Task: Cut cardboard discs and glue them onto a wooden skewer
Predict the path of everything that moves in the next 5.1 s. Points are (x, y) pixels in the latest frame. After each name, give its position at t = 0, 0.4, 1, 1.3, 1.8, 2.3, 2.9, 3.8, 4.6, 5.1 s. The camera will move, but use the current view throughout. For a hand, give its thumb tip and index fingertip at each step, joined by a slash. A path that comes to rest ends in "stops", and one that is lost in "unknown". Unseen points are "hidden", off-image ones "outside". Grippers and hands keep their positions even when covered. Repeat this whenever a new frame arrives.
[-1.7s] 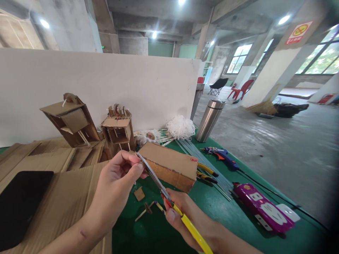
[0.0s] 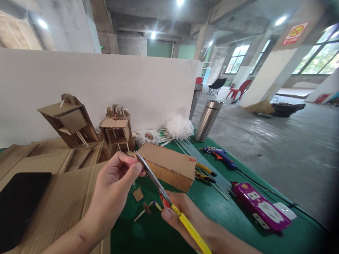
scissors with red and yellow handles: (169, 202) (169, 201) (169, 202) (169, 202) (169, 202) (170, 196) (170, 195) (171, 194) (172, 188) (175, 186)
small cardboard disc: (140, 162) (138, 160) (137, 160) (136, 159) (134, 157) (131, 160) (133, 162) hidden hidden hidden
left hand: (141, 162)/(137, 164) (140, 161)/(134, 166) (140, 162)/(134, 166) (140, 162)/(134, 165) (139, 162)/(134, 164) (130, 160)/(130, 160) (131, 164)/(133, 166) (133, 169)/(135, 169) (155, 128)/(152, 126) (158, 130)/(156, 128)

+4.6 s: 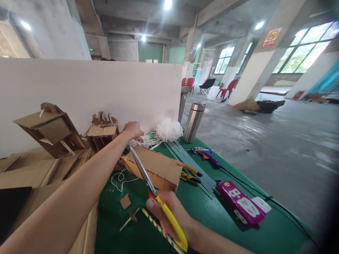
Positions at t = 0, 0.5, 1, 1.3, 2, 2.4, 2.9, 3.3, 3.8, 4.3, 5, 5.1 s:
scissors with red and yellow handles: (155, 194) (157, 193) (163, 190) (158, 194) (152, 199) (152, 200) (152, 200) (154, 200) stops
small cardboard disc: hidden (143, 134) (136, 154) (135, 160) (131, 163) (131, 165) stops
left hand: (143, 133)/(140, 131) (146, 135)/(144, 133) (139, 155)/(137, 151) (138, 159)/(134, 159) (133, 161)/(127, 162) (133, 163)/(127, 164) (134, 164)/(129, 164) (138, 167)/(132, 167) (138, 166)/(131, 169) (135, 167)/(132, 163) (135, 167)/(131, 166) (135, 166)/(133, 163)
right hand: (145, 202)/(153, 218) (148, 198)/(157, 215) (158, 192)/(154, 206) (153, 199)/(149, 206) (145, 206)/(148, 214) (143, 206)/(150, 216) (144, 205)/(148, 216) (146, 204)/(149, 216) (147, 206)/(152, 215) (149, 202)/(150, 212) stops

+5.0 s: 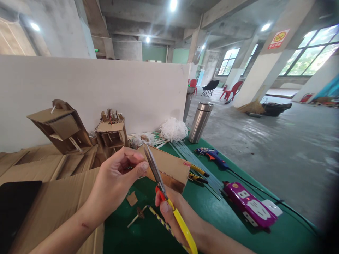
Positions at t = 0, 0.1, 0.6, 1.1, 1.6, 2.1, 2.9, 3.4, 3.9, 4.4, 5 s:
scissors with red and yellow handles: (166, 197) (166, 197) (167, 197) (169, 200) (206, 216) (195, 215) stops
short wooden skewer with cardboard disc: (138, 214) (138, 214) (138, 214) (138, 214) (138, 214) (138, 214) (138, 214) (138, 214) (132, 205) (135, 204) (139, 202)
small cardboard disc: (145, 160) (145, 160) (145, 159) (133, 152) (130, 189) (131, 190) (134, 192) (139, 172) (142, 137) hidden hidden
left hand: (146, 163)/(143, 162) (147, 162)/(144, 159) (146, 163)/(145, 156) (132, 154)/(132, 152) (130, 189)/(132, 191) (130, 191)/(134, 189) (132, 194)/(135, 194) (138, 216)/(138, 206) (137, 208)/(137, 202) (138, 209)/(131, 202) (136, 207)/(136, 205)
right hand: (160, 199)/(160, 210) (160, 199)/(160, 210) (160, 198)/(160, 209) (156, 212)/(176, 220) (203, 226)/(209, 218) (157, 204)/(156, 201) (133, 193)/(133, 197) (140, 172)/(139, 176) (139, 138)/(142, 133) (138, 200)/(137, 204) (139, 195)/(144, 203)

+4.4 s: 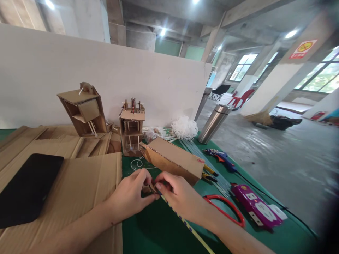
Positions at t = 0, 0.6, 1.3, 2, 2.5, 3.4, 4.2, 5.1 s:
yellow patterned pencil: (185, 223) (185, 223) (185, 223) (185, 223) (185, 223) (185, 223) (190, 223) (195, 183)
short wooden skewer with cardboard disc: (151, 188) (156, 187) (155, 190) (157, 188) (159, 186) (162, 178) stops
small cardboard square: hidden hidden hidden hidden hidden hidden (148, 189) (154, 204)
small cardboard disc: hidden (158, 187) (154, 190) (151, 189) (150, 190) (149, 186) (147, 189) (153, 202)
left hand: (153, 193)/(148, 185) (154, 190)/(155, 188) (149, 192)/(152, 190) (149, 193)/(150, 191) (149, 191)/(152, 193) (145, 186)/(146, 190) (145, 192)/(147, 191) (149, 207)/(155, 207)
right hand: (157, 184)/(155, 188) (159, 180)/(161, 188) (158, 183)/(161, 192) (162, 183)/(164, 191) (164, 179)/(171, 194) (169, 178)/(168, 183) (169, 201)/(172, 205) (172, 173)/(166, 197)

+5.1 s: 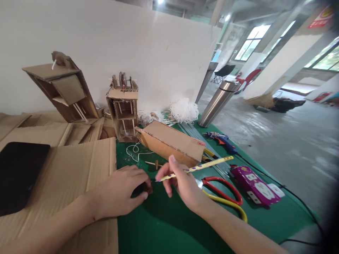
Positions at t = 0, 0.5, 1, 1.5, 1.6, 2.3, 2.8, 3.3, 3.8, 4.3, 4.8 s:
yellow patterned pencil: (194, 169) (192, 177) (188, 177) (187, 177) (187, 177) (187, 180) (186, 180) (185, 179) (183, 181) (183, 180) (185, 179)
left hand: (144, 193)/(150, 192) (146, 193)/(149, 194) (145, 193)/(146, 198) (144, 194)/(145, 199) (143, 194)/(145, 199) (143, 195)/(144, 198) (145, 194)/(147, 197) stops
right hand: (168, 157)/(161, 183) (154, 169)/(163, 185) (152, 172)/(167, 187) (152, 173)/(164, 188) (152, 173)/(164, 188) (152, 177)/(165, 189) (151, 177)/(163, 190) (151, 180)/(164, 192) (149, 181)/(162, 193) (150, 181)/(163, 192) (151, 177)/(163, 190)

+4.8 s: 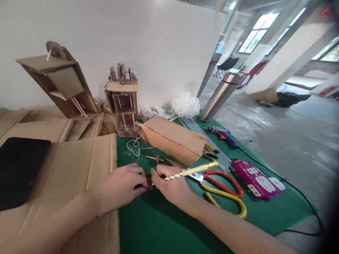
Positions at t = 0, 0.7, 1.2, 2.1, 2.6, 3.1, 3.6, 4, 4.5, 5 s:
yellow patterned pencil: (186, 173) (185, 172) (184, 173) (178, 167) (178, 166) (178, 165) (179, 164) (179, 164) (177, 163) (187, 162)
left hand: (146, 187)/(147, 191) (136, 199)/(144, 195) (135, 200)/(147, 193) (134, 199)/(145, 194) (136, 198)/(145, 194) (133, 198)/(145, 194) (133, 199)/(145, 194) (134, 193)/(146, 194) (136, 191)/(148, 192) (139, 179)/(144, 178)
right hand: (152, 170)/(164, 184) (151, 170)/(163, 182) (152, 169)/(165, 182) (146, 167)/(161, 180) (149, 166)/(161, 179) (151, 164)/(164, 176) (153, 163)/(166, 173) (153, 163)/(167, 173) (153, 165)/(166, 175) (157, 155)/(167, 170)

